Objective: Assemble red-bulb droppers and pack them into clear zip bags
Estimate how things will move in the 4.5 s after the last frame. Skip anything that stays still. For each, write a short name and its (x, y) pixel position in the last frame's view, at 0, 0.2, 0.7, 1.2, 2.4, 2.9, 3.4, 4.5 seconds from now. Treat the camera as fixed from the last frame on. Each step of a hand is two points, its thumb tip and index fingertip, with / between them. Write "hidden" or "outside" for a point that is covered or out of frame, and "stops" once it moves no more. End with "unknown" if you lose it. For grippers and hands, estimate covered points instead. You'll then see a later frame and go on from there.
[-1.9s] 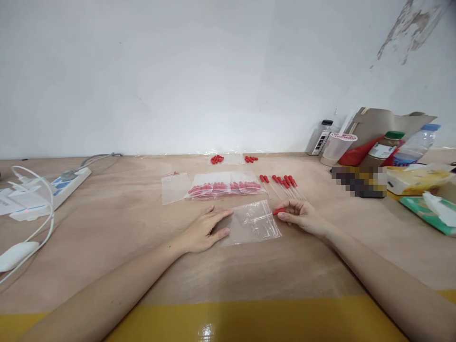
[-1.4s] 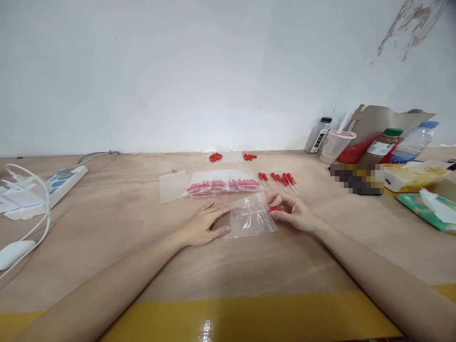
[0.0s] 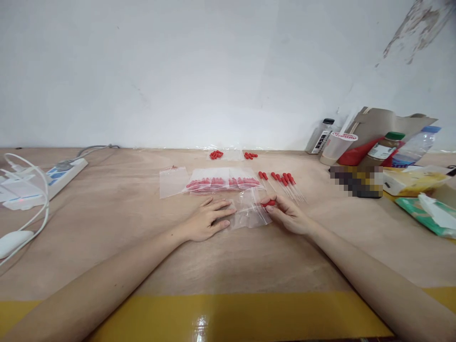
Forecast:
red-bulb dropper: (261, 206) (261, 206) (255, 209) (250, 222) stops
red-bulb dropper: (269, 182) (269, 182) (269, 182) (269, 182) (276, 195) (260, 204) (254, 209) (249, 214)
right hand: (268, 208)/(262, 203) (268, 207)/(263, 200) (264, 206)/(258, 207) (272, 193)/(273, 193) (275, 192)/(287, 187) (264, 205)/(264, 201) (262, 206)/(260, 201) (263, 218)/(262, 213)

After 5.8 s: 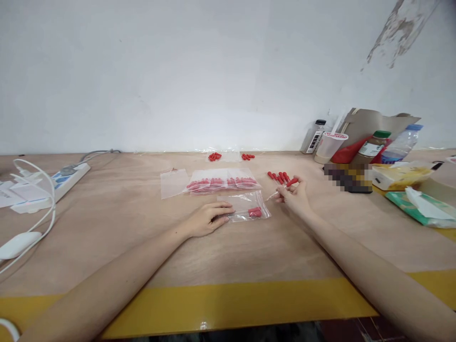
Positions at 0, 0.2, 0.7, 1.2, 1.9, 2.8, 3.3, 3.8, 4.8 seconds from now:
red-bulb dropper: (284, 188) (271, 195) (256, 203) (247, 207) (245, 208) hidden hidden hidden hidden
red-bulb dropper: hidden hidden hidden (290, 184) (287, 182) (283, 188) (274, 194) (255, 203) (250, 206)
right hand: (277, 185)/(292, 176) (273, 189)/(278, 188) (260, 204)/(265, 202) (259, 202)/(257, 208) (277, 186)/(279, 187) (272, 192)/(284, 177) (273, 189)/(282, 187) (265, 202)/(266, 197) (259, 199)/(258, 200)

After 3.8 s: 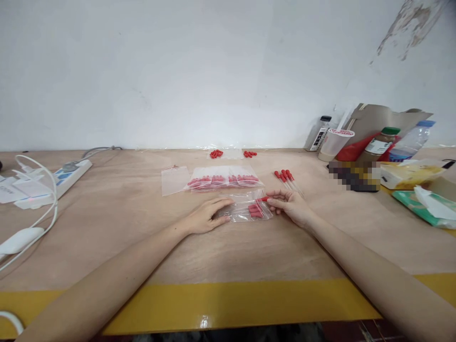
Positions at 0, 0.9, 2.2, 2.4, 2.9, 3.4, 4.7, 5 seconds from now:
red-bulb dropper: (257, 201) (252, 204) (246, 204) (246, 204) hidden hidden hidden hidden
red-bulb dropper: (282, 181) (282, 181) (283, 183) (285, 186) (258, 199) (249, 202) stops
right hand: (267, 200)/(268, 195) (261, 198)/(260, 198) (278, 186)/(285, 168) (278, 186)/(293, 170) (267, 196)/(270, 194) (259, 201)/(261, 200) (264, 205)/(261, 197) (263, 197)/(260, 201)

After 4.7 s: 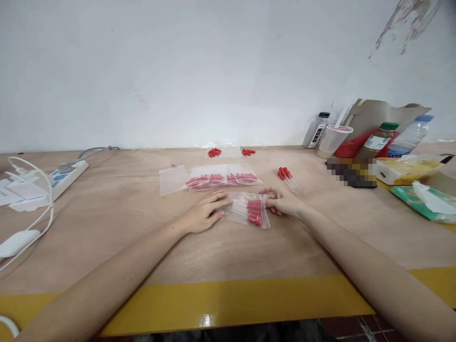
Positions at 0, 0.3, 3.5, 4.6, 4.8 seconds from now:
clear zip bag: (247, 209) (247, 209) (257, 174) stops
clear zip bag: (172, 181) (172, 181) (244, 206) stops
red-bulb dropper: hidden hidden (291, 174) (282, 187) (276, 189)
right hand: (263, 203)/(259, 195) (261, 195)/(258, 199) (285, 172)/(289, 168) (278, 183)/(289, 175) (275, 184)/(285, 177)

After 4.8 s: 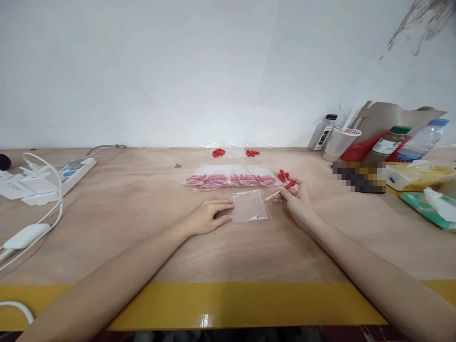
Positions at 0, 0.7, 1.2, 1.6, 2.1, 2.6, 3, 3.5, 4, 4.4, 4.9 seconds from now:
red-bulb dropper: (281, 191) (261, 204) (258, 203) (255, 207) (245, 212) stops
red-bulb dropper: hidden hidden hidden hidden (292, 183) (291, 183) (290, 176) (272, 192) (258, 199) (250, 205) (246, 208)
right hand: (280, 186)/(290, 179) (275, 200)/(277, 199) (272, 198)/(274, 199) (264, 207)/(262, 204) (263, 205)/(263, 210) (287, 187)/(291, 183) (284, 185)/(289, 172) (280, 180)/(277, 187) (270, 198)/(265, 192) (259, 201)/(261, 202) (282, 186)/(283, 188)

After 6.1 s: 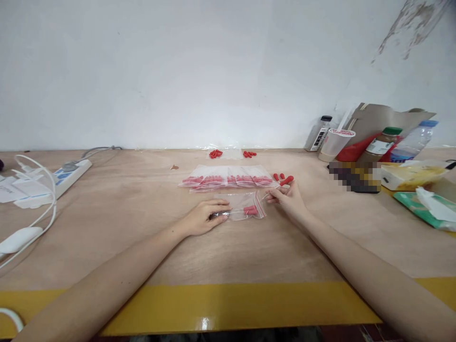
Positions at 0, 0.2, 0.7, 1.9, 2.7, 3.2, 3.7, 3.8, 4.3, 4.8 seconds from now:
red-bulb dropper: (279, 186) (265, 194) (253, 200) (243, 209) stops
red-bulb dropper: (279, 183) (279, 183) (279, 183) (279, 183) (286, 182) (277, 187) (252, 186) (252, 186) (256, 186) (282, 186)
right hand: (268, 187)/(281, 183) (275, 179)/(273, 186) (264, 198)/(267, 195) (281, 188)/(282, 186) (275, 190)/(289, 170) (275, 187)/(287, 181) (268, 191)/(266, 181) (268, 188)/(264, 176) (265, 185)/(261, 182) (295, 173)/(288, 177)

